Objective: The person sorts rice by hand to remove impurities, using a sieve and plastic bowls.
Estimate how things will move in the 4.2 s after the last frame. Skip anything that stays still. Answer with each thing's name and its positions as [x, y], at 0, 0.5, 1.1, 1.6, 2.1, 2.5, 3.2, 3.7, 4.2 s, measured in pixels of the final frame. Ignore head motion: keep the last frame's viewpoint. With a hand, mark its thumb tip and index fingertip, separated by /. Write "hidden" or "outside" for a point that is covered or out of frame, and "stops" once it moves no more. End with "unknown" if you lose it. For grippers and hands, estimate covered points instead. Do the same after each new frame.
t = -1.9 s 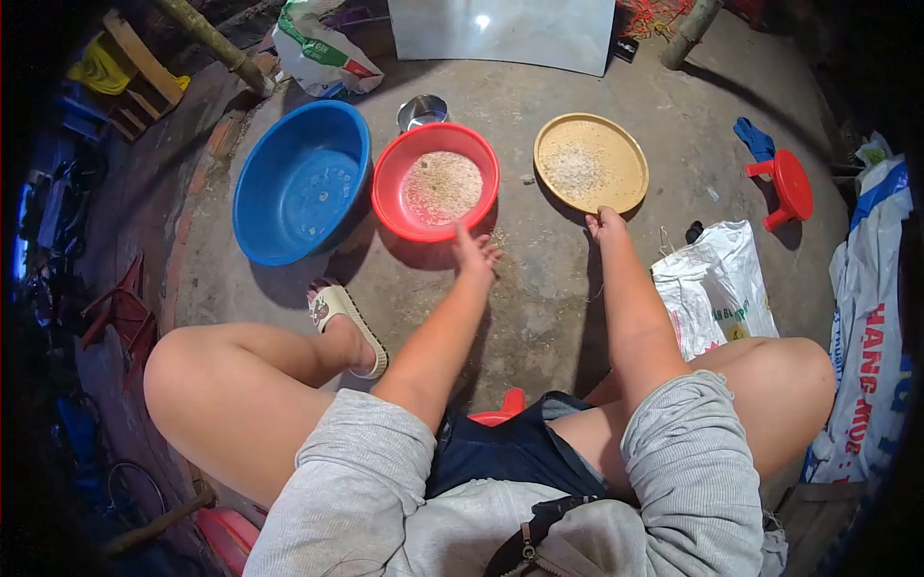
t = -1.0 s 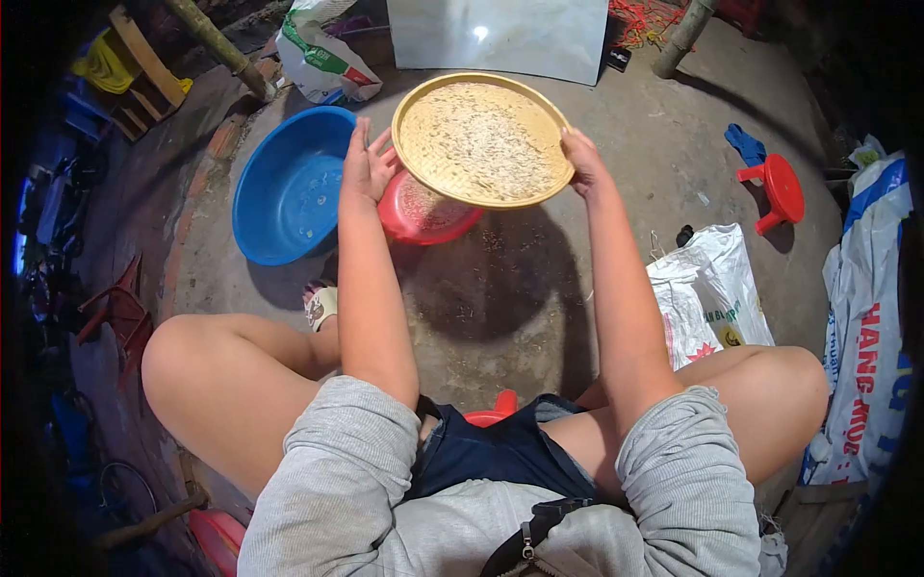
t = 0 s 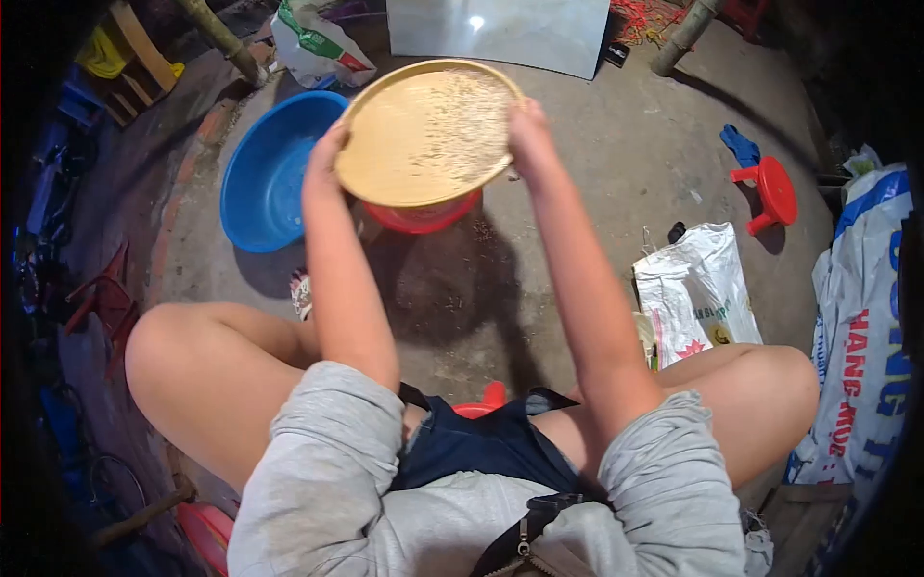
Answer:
round yellow sieve: [429, 133] [449, 123] [422, 132] [420, 121] [433, 129] [495, 120] [437, 125] [432, 119] [454, 114]
left hand: [355, 122]/[367, 106] [369, 109]/[383, 99] [347, 115]/[364, 102] [335, 102]/[352, 91] [356, 119]/[368, 105] [405, 104]/[415, 94] [354, 118]/[367, 104] [343, 109]/[357, 98] [369, 116]/[370, 109]
right hand: [512, 102]/[510, 99] [533, 94]/[530, 90] [504, 106]/[507, 96] [501, 93]/[500, 84] [512, 107]/[504, 99] [570, 100]/[563, 92] [516, 94]/[512, 84] [522, 94]/[512, 87] [541, 90]/[534, 85]

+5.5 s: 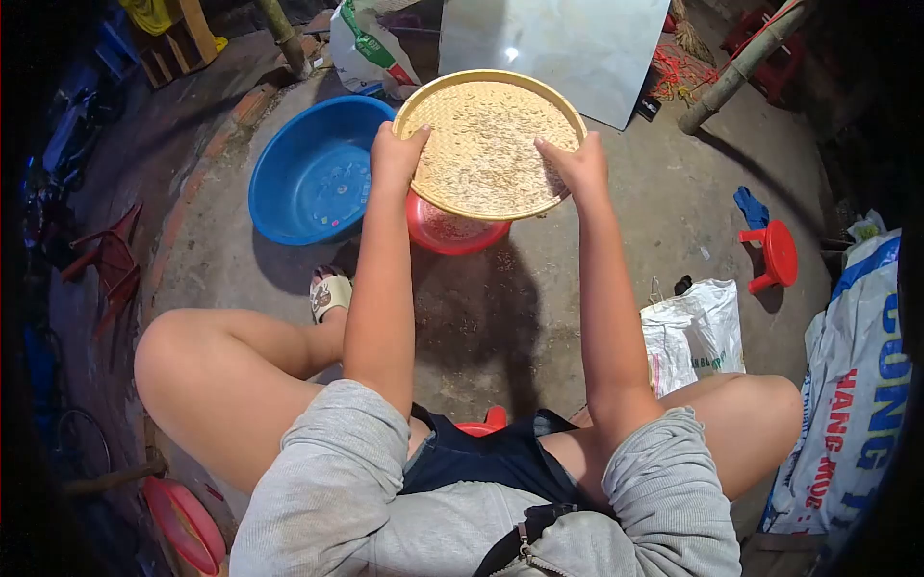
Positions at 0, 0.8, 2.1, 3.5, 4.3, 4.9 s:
round yellow sieve: [489, 144] [507, 153] [488, 183] [531, 220] [543, 216] [533, 224]
red plastic bowl: [458, 225] [458, 225] [449, 248] [561, 276] stops
left hand: [431, 130]/[411, 129] [450, 142]/[432, 140] [418, 182]/[421, 177] [473, 191]/[475, 188] [484, 196]/[477, 195] [474, 210]/[466, 203]
right hand: [545, 144]/[582, 140] [564, 149]/[580, 152] [508, 216]/[502, 212] [626, 198]/[604, 196] [603, 206]/[603, 209] [597, 224]/[603, 224]

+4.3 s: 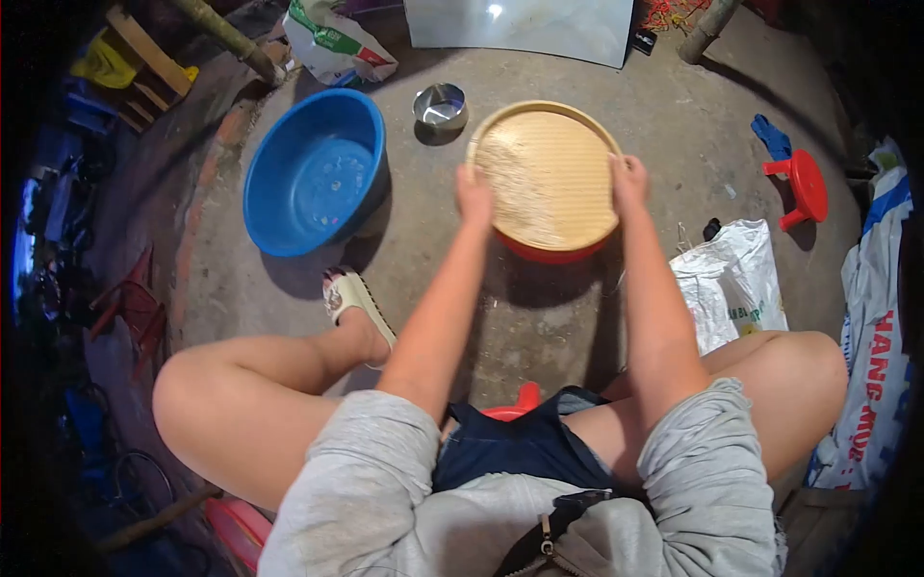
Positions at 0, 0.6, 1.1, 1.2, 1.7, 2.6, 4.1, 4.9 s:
left hand: [477, 165]/[471, 165] [471, 182]/[462, 176] [540, 181]/[528, 147] [563, 191]/[551, 155] [580, 225]/[574, 213] [522, 98]/[520, 119] [501, 154]/[495, 133] [515, 188]/[518, 165]
right hand: [612, 154]/[612, 157] [607, 176]/[613, 175] [614, 178]/[621, 167] [615, 179]/[621, 167] [610, 182]/[617, 170] [539, 131]/[513, 130] [550, 151]/[548, 157] [560, 179]/[556, 180]

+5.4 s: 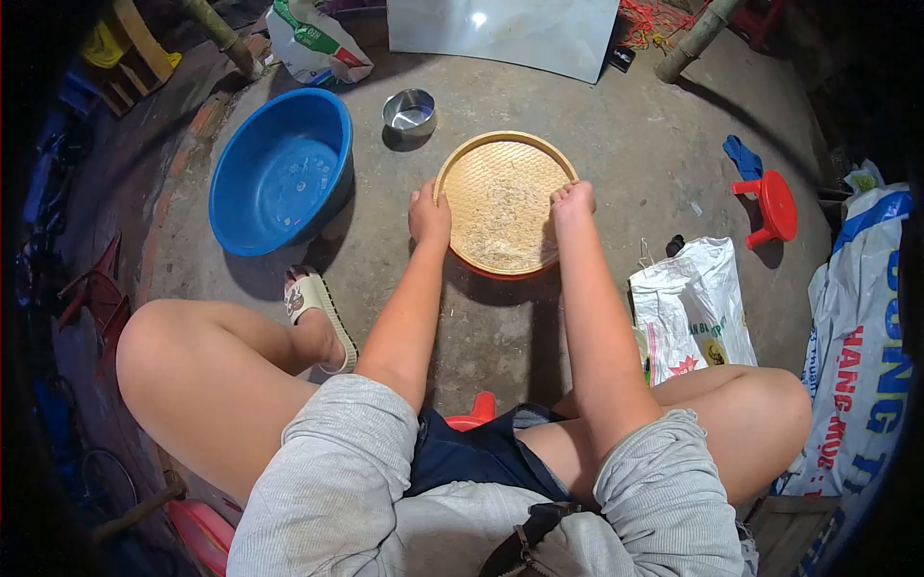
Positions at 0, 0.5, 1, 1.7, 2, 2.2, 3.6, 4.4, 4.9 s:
small steel pot: [410, 115] [410, 115] [410, 115] [410, 115] [410, 115] [410, 115] [466, 77] [206, 63] outside
left hand: [442, 195]/[434, 183] [438, 190]/[433, 178] [446, 175]/[437, 166] [448, 172]/[445, 170] [452, 160]/[442, 163] [448, 143]/[446, 147] [454, 109]/[447, 103] [292, 156]/[316, 65] [445, 41]/[443, 23]
right hand: [574, 181]/[574, 182] [589, 191]/[589, 194] [523, 164]/[522, 185] [497, 174]/[506, 189] [495, 174]/[504, 189] [496, 176]/[504, 189] [513, 166]/[517, 182] [357, 32]/[372, 57] [588, 27]/[591, 29]

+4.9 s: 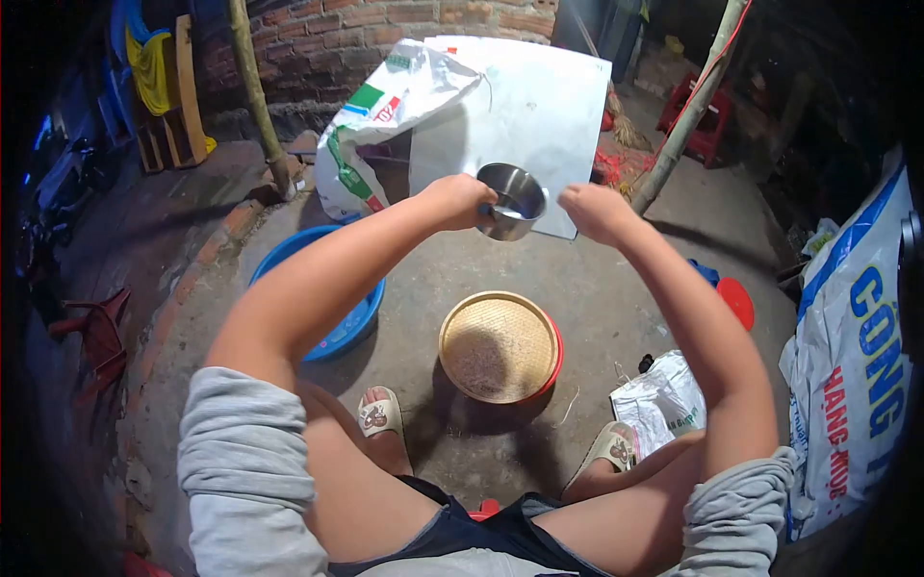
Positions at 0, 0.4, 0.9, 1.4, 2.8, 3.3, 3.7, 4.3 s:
round yellow sieve: [498, 346] [496, 346] [508, 326] [510, 289] [391, 281] [390, 281] [386, 278] [392, 284]
small steel pot: [507, 201] [439, 290] [439, 282] stops
left hand: [488, 223]/[486, 209] [429, 320]/[425, 312] [446, 303]/[439, 295] [456, 273]/[456, 268] [353, 268]/[350, 262] [351, 268]/[345, 258] [353, 260]/[344, 245] [357, 258]/[343, 239]
right hand: [572, 212]/[574, 212] [545, 325]/[554, 316] [560, 310]/[562, 304] [576, 275]/[571, 269] [451, 304]/[451, 291] [403, 326]/[397, 305] [423, 314]/[419, 301] [435, 287]/[433, 280]

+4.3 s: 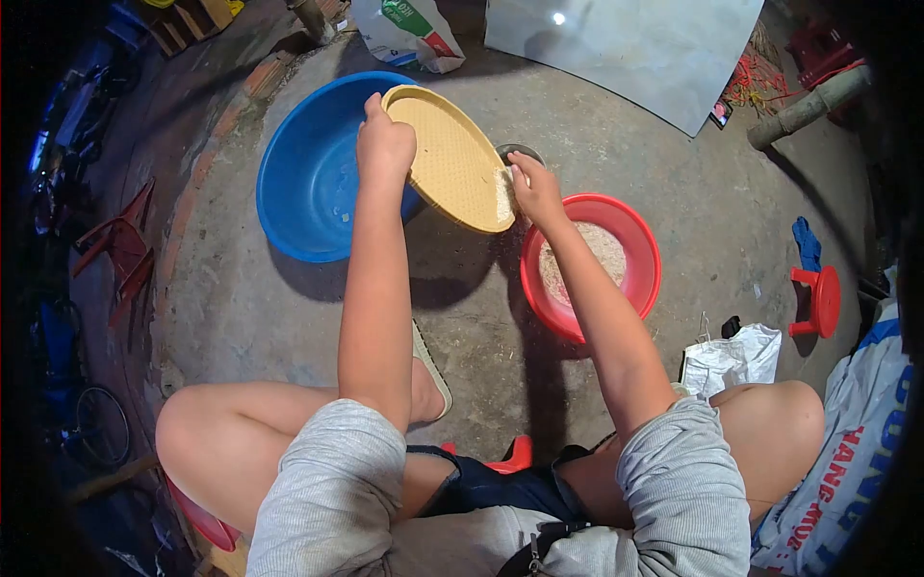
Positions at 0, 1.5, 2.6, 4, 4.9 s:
round yellow sieve: [449, 159] [435, 151] [473, 140] [499, 137] [597, 329]
red plastic bowl: [591, 268] [591, 268] [591, 268] [585, 268] [698, 246]
left hand: [392, 127]/[371, 98] [389, 117]/[371, 81] [438, 103]/[448, 57] [451, 119]/[466, 61] [536, 240]/[531, 238]
right hand: [512, 170]/[511, 158] [498, 219]/[489, 210] [492, 177]/[508, 149] [633, 246]/[642, 220] [631, 297]/[661, 281]

